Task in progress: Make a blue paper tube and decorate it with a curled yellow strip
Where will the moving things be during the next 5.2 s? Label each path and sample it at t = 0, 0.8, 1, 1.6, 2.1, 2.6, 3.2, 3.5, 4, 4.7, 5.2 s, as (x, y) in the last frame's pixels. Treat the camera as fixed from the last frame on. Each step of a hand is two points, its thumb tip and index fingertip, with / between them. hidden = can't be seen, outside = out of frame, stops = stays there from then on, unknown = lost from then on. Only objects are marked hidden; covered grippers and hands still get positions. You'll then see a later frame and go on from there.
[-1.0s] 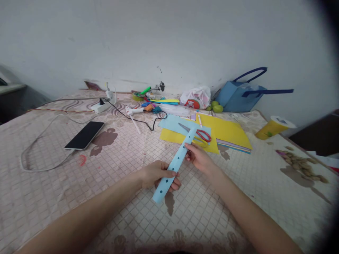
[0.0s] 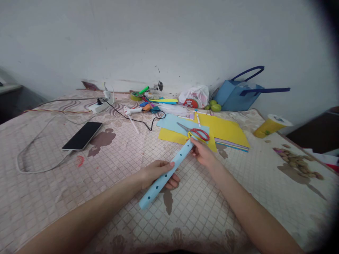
blue paper tube with holes: (167, 173) (163, 177) (162, 179) (161, 184) (163, 181) (163, 182) (162, 180) (162, 169) (161, 160) (163, 162) (163, 163)
left hand: (176, 163)/(177, 175) (171, 160)/(175, 166) (168, 156)/(176, 164) (171, 160)/(175, 166) (170, 159)/(174, 162) (170, 160)/(174, 163) (168, 156)/(173, 161) (162, 149)/(168, 152) (156, 143)/(163, 144) (160, 147)/(166, 148) (166, 154)/(166, 150)
right hand: (190, 138)/(189, 141) (183, 142)/(182, 147) (181, 145)/(180, 149) (183, 142)/(181, 145) (180, 146)/(179, 151) (180, 146)/(179, 150) (184, 142)/(181, 144) (178, 149)/(177, 150) (163, 169)/(165, 173) stops

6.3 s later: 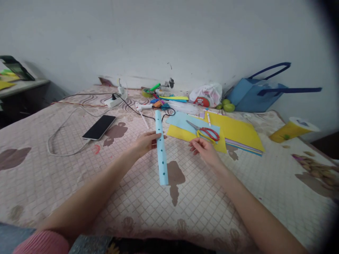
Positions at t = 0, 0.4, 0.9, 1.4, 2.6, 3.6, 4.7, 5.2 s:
blue paper tube with holes: (161, 147) (157, 144) (161, 149) (157, 145) (170, 166) (165, 169) (165, 157) (164, 158)
red and yellow scissors: (204, 133) (204, 133) (204, 133) (204, 133) (204, 133) (204, 133) (202, 132) (227, 130)
left hand: (162, 135)/(164, 135) (157, 132)/(160, 131) (163, 137)/(166, 137) (159, 133)/(161, 133) (174, 148)/(175, 152) (176, 148)/(178, 152) (173, 142)/(175, 142) (170, 142)/(174, 141)
right hand: (192, 142)/(191, 145) (170, 133)/(168, 136) (187, 151)/(183, 156) (175, 130)/(169, 131) (178, 132)/(179, 139) (187, 127)/(186, 131) (202, 135)/(207, 134) (226, 132)/(232, 133)

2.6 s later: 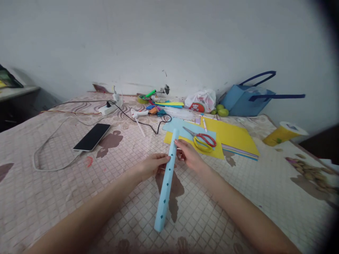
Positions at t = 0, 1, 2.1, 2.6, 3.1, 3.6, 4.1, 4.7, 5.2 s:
blue paper tube with holes: (168, 177) (164, 180) (164, 165) (162, 166) (165, 166) (170, 172) (170, 173) (167, 172) (170, 174)
red and yellow scissors: (201, 140) (201, 140) (198, 139) (223, 135) (231, 139) stops
left hand: (172, 157)/(173, 161) (174, 157)/(176, 161) (171, 150)/(172, 150) (167, 150)/(172, 148) (175, 157)/(175, 147) (177, 153)/(182, 155) (179, 157)/(182, 160) (176, 155)/(178, 157) (177, 159)/(178, 158)
right hand: (175, 141)/(177, 147) (184, 134)/(184, 139) (199, 141)/(204, 140) (223, 137)/(228, 137) (203, 138)/(201, 138) (189, 138)/(188, 139) (188, 140)/(187, 139) (191, 138)/(189, 140) (186, 142)/(186, 139)

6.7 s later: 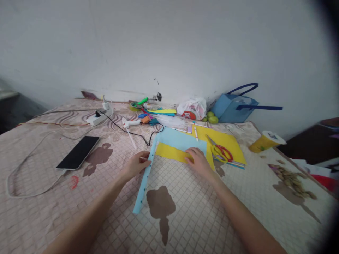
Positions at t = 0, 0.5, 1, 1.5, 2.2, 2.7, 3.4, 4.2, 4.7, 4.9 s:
blue paper tube with holes: (147, 173) (138, 169) (138, 159) (137, 161) (135, 165) (135, 161) (130, 155) stops
light blue paper sheet: (182, 141) (182, 142) (182, 144) (182, 146) (178, 155) (177, 156) (177, 157) (175, 152) (173, 146) (173, 145)
yellow paper sheet: (182, 155) (183, 155) (183, 157) (183, 160) (181, 176) (179, 180) (174, 175) stops
left hand: (152, 162)/(152, 155) (145, 156)/(144, 149) (141, 161)/(145, 150) (146, 160)/(149, 148) (163, 180)/(163, 182) (136, 162)/(141, 152) (136, 158)/(140, 150) (138, 157)/(141, 149) stops
right hand: (188, 158)/(186, 153) (190, 162)/(186, 164) (189, 165)/(187, 166) (190, 168)/(185, 167) (195, 185)/(190, 182) (197, 186)/(192, 184) (194, 178)/(188, 174) (183, 167)/(178, 163) (183, 155)/(181, 156) (181, 159)/(179, 158)

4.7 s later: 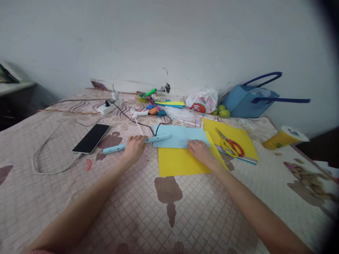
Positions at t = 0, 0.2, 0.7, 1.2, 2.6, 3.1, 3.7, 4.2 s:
blue paper tube with holes: (137, 143) (137, 144) (136, 144) (135, 145) (136, 149) (140, 151) (150, 155) (153, 153)
light blue paper sheet: (181, 137) (181, 137) (183, 134) (189, 128) stops
left hand: (145, 144)/(148, 140) (144, 144)/(147, 140) (144, 145)/(148, 140) (143, 144)/(147, 139) (147, 149)/(149, 142) (151, 149)/(154, 145) (158, 158)/(163, 151) (157, 155)/(161, 150)
right hand: (191, 147)/(188, 148) (188, 150)/(187, 149) (197, 144)/(195, 145) (203, 135)/(202, 135) (194, 166)/(189, 159) (193, 161)/(190, 153) (184, 148)/(183, 148) (185, 153)/(185, 143)

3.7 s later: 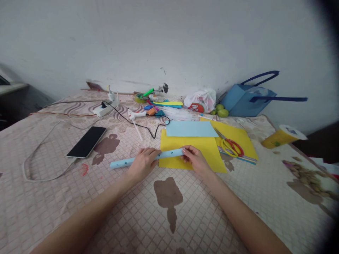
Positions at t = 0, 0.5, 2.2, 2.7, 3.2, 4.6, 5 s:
blue paper tube with holes: (148, 158) (152, 155) (147, 147) (147, 145) (147, 145) (142, 146) (141, 147)
yellow paper sheet: (190, 150) (190, 150) (190, 150) (190, 151) (190, 152) (185, 160) (185, 161)
left hand: (157, 160)/(162, 153) (156, 158)/(160, 153) (144, 151)/(146, 147) (164, 169)/(169, 163) (162, 170)/(164, 169) (143, 149)/(146, 145) (150, 155)/(153, 149)
right hand: (184, 150)/(182, 150) (184, 155)/(184, 144) (196, 151)/(195, 150) (212, 173)/(202, 167) (214, 175)/(209, 173) (219, 185)/(213, 184) (211, 185)/(205, 181)

